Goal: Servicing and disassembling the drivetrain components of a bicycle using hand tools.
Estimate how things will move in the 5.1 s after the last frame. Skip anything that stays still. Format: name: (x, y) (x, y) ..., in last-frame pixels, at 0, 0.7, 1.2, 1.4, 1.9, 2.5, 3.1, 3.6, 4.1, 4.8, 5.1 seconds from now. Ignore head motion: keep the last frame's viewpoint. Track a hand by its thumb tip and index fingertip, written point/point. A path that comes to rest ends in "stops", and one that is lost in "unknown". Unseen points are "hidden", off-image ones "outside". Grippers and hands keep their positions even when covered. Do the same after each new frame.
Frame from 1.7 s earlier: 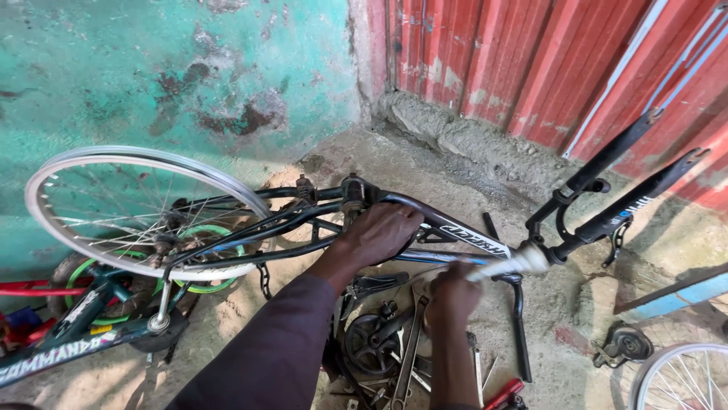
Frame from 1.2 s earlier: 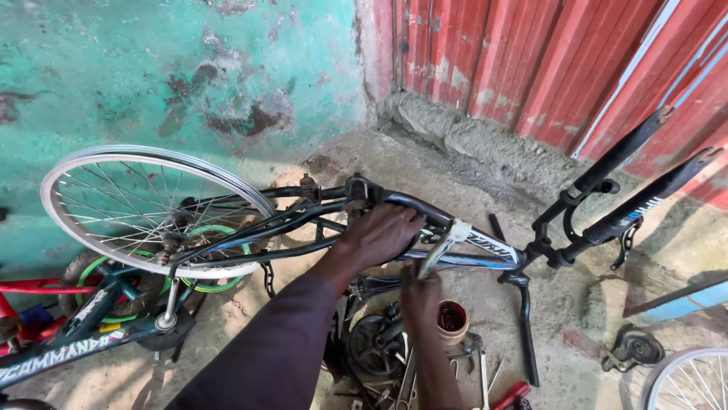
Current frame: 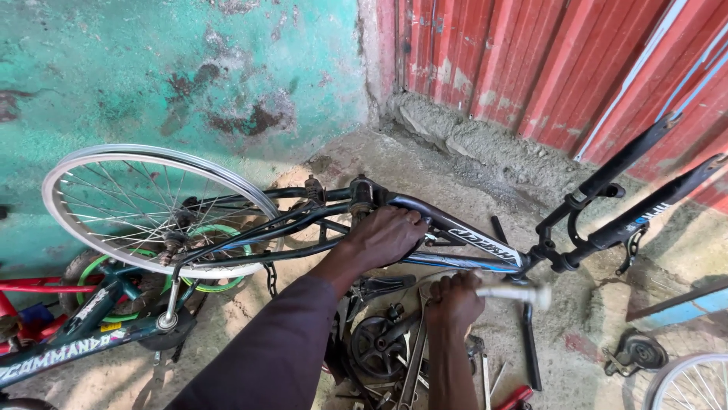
hammer with pale metal handle: (512, 293) (483, 268) (432, 256) (480, 274) (503, 302) (412, 332) (369, 362) (350, 380) stops
left hand: (409, 232)/(411, 230) (402, 234)/(404, 230) (405, 235)/(407, 229) (404, 235)/(408, 226) (405, 236)/(407, 228) (387, 311)/(384, 311) (360, 354)/(364, 368) (347, 346)/(350, 358) (338, 347)/(342, 357) (340, 337)/(346, 342) (339, 259)/(328, 243)
right hand: (455, 271)/(449, 278) (436, 267)/(425, 277) (426, 287)/(429, 293) (437, 268)/(425, 283) (449, 282)/(447, 287) (399, 349)/(409, 361) (388, 367)/(387, 379) (441, 395)/(446, 398) (392, 375)/(406, 386) (393, 304)/(398, 303) (445, 221)/(448, 219)

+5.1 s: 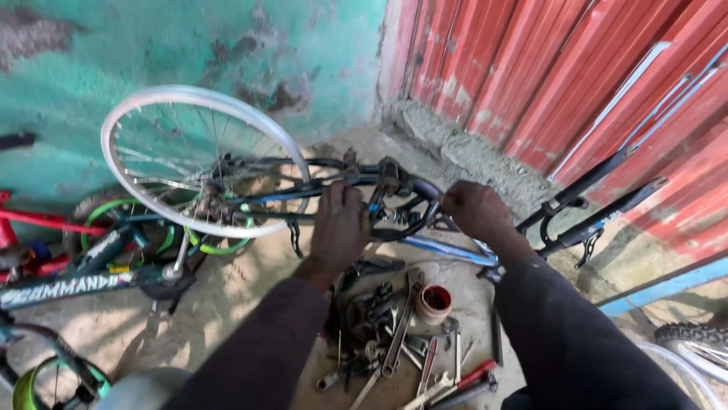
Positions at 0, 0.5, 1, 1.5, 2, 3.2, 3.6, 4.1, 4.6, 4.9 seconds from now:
black and blue bicycle frame with rear wheel: (409, 186) (400, 184) (402, 180) (403, 173) (405, 168) (402, 168) (405, 178) (406, 168) (410, 178) (404, 175)
left hand: (363, 211)/(357, 196) (303, 205)/(289, 194) (324, 182)/(319, 173) (435, 190)/(428, 187) (345, 200)/(345, 201) (326, 219)/(303, 193) (335, 186)/(320, 162) (292, 194)/(287, 195) (307, 199)/(281, 196) (309, 195)/(277, 198)
right hand: (452, 193)/(452, 194) (557, 207)/(585, 222) (568, 220)/(583, 231) (444, 179)/(441, 178) (389, 188)/(397, 180) (581, 206)/(592, 224) (560, 196)/(583, 198) (420, 176)/(434, 176) (442, 196)/(448, 202) (436, 191)/(444, 205)

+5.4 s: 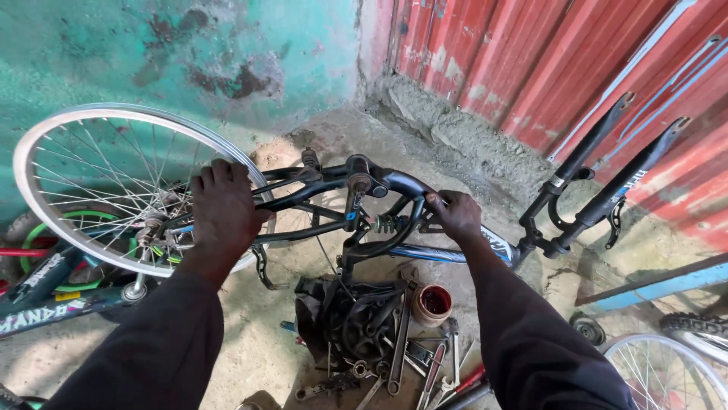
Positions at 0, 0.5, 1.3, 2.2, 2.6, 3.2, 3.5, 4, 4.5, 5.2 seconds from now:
black and blue bicycle frame with rear wheel: (384, 180) (379, 172) (382, 166) (384, 170) (382, 171) (377, 176) (383, 183) (386, 185) (384, 192) (399, 190)
left hand: (268, 217)/(245, 176) (310, 228)/(290, 186) (313, 223)/(289, 176) (314, 229)/(287, 174) (316, 229)/(288, 176) (312, 220)/(288, 185) (311, 207)/(297, 203) (309, 219)/(303, 213) (300, 218)/(298, 215) (302, 214)/(301, 207)
right hand: (428, 195)/(435, 210) (423, 187)/(435, 195) (448, 241)/(454, 232) (337, 226)/(358, 184) (346, 208)/(355, 186) (358, 200)/(368, 179) (352, 204)/(378, 191) (362, 214)/(388, 196) (387, 218)/(403, 193) (403, 214)/(422, 205)

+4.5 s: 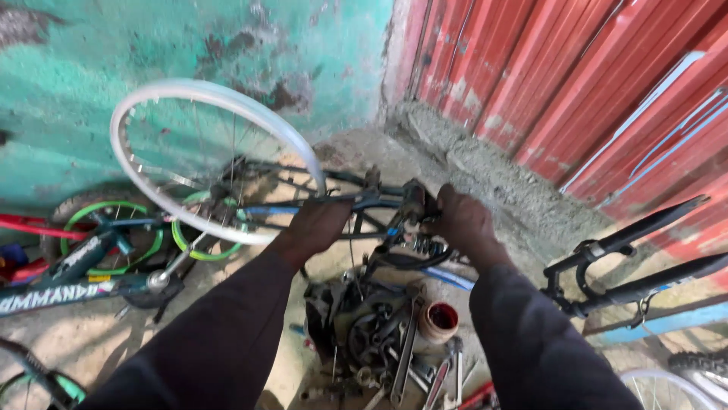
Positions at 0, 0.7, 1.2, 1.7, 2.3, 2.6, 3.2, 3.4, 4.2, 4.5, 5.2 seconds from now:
black and blue bicycle frame with rear wheel: (430, 205) (443, 205) (444, 209) (445, 199) (444, 212) (444, 209) (446, 211) stops
left hand: (349, 220)/(346, 216) (350, 216)/(348, 210) (350, 217)/(340, 206) (341, 250)/(329, 204) (314, 214)/(293, 214) (318, 214)/(292, 213) (326, 212)/(307, 218) (328, 218)/(313, 211) (298, 174)/(256, 151) (307, 189)/(303, 192) (309, 193)/(300, 188)
right hand: (427, 230)/(445, 209) (442, 228)/(462, 222) (461, 240)/(467, 232) (463, 249)/(488, 228) (459, 249)/(486, 248) (459, 249)/(485, 249) (458, 249)/(486, 253) (459, 255)/(486, 257) stops

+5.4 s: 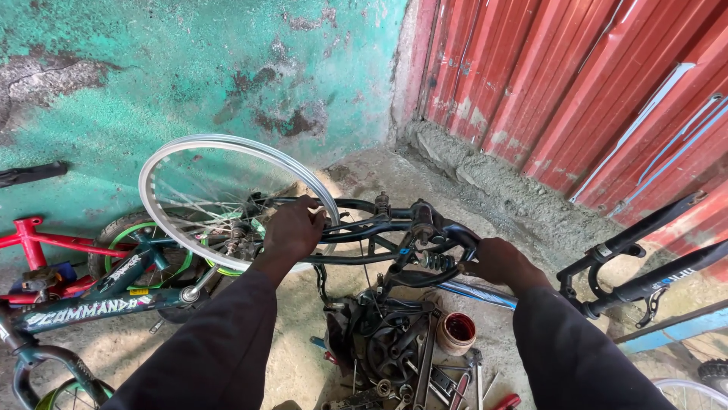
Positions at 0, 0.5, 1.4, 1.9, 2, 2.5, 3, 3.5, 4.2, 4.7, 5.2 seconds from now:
left hand: (320, 212)/(311, 207) (322, 212)/(312, 206) (308, 203)/(260, 176) (307, 210)/(275, 184) (313, 215)/(301, 204) (317, 215)/(313, 223) (316, 217)/(316, 226) (363, 224)/(357, 226) (311, 239)/(295, 258) (323, 230)/(310, 226) (389, 333)/(388, 322)
right hand: (458, 265)/(487, 269) (458, 265)/(489, 269) (457, 261)/(485, 266) (461, 260)/(485, 264) (461, 260)/(486, 264) (456, 267)/(483, 263) (463, 260)/(487, 262) (390, 243)/(392, 202) (415, 253)/(449, 198) (438, 245)/(454, 218) (461, 270)/(466, 272)

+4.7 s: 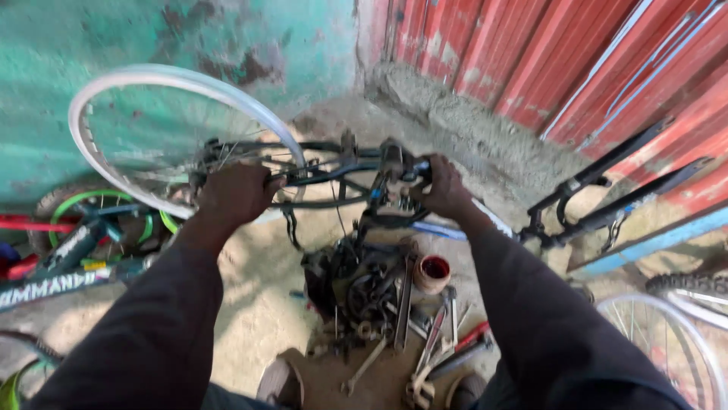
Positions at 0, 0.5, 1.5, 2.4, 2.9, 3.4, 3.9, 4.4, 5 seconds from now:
silver combination spanner: (430, 367) (430, 367) (430, 367) (420, 290) (388, 333) (406, 219) (401, 179) (409, 173) (405, 165)
left hand: (279, 182)/(266, 180) (362, 281)/(360, 271) (326, 295)/(320, 296) (393, 332)/(387, 329) (396, 331)/(393, 344) (398, 230)/(407, 232) (370, 197)/(370, 199) (389, 199)/(375, 147) (387, 202)/(382, 150)
right hand: (405, 190)/(420, 160) (429, 213)/(434, 215) (367, 334)/(373, 349) (427, 349)/(429, 349) (403, 360)/(411, 361) (383, 268)/(378, 265) (370, 234)/(354, 232) (380, 224)/(357, 232) (379, 221)/(355, 233)

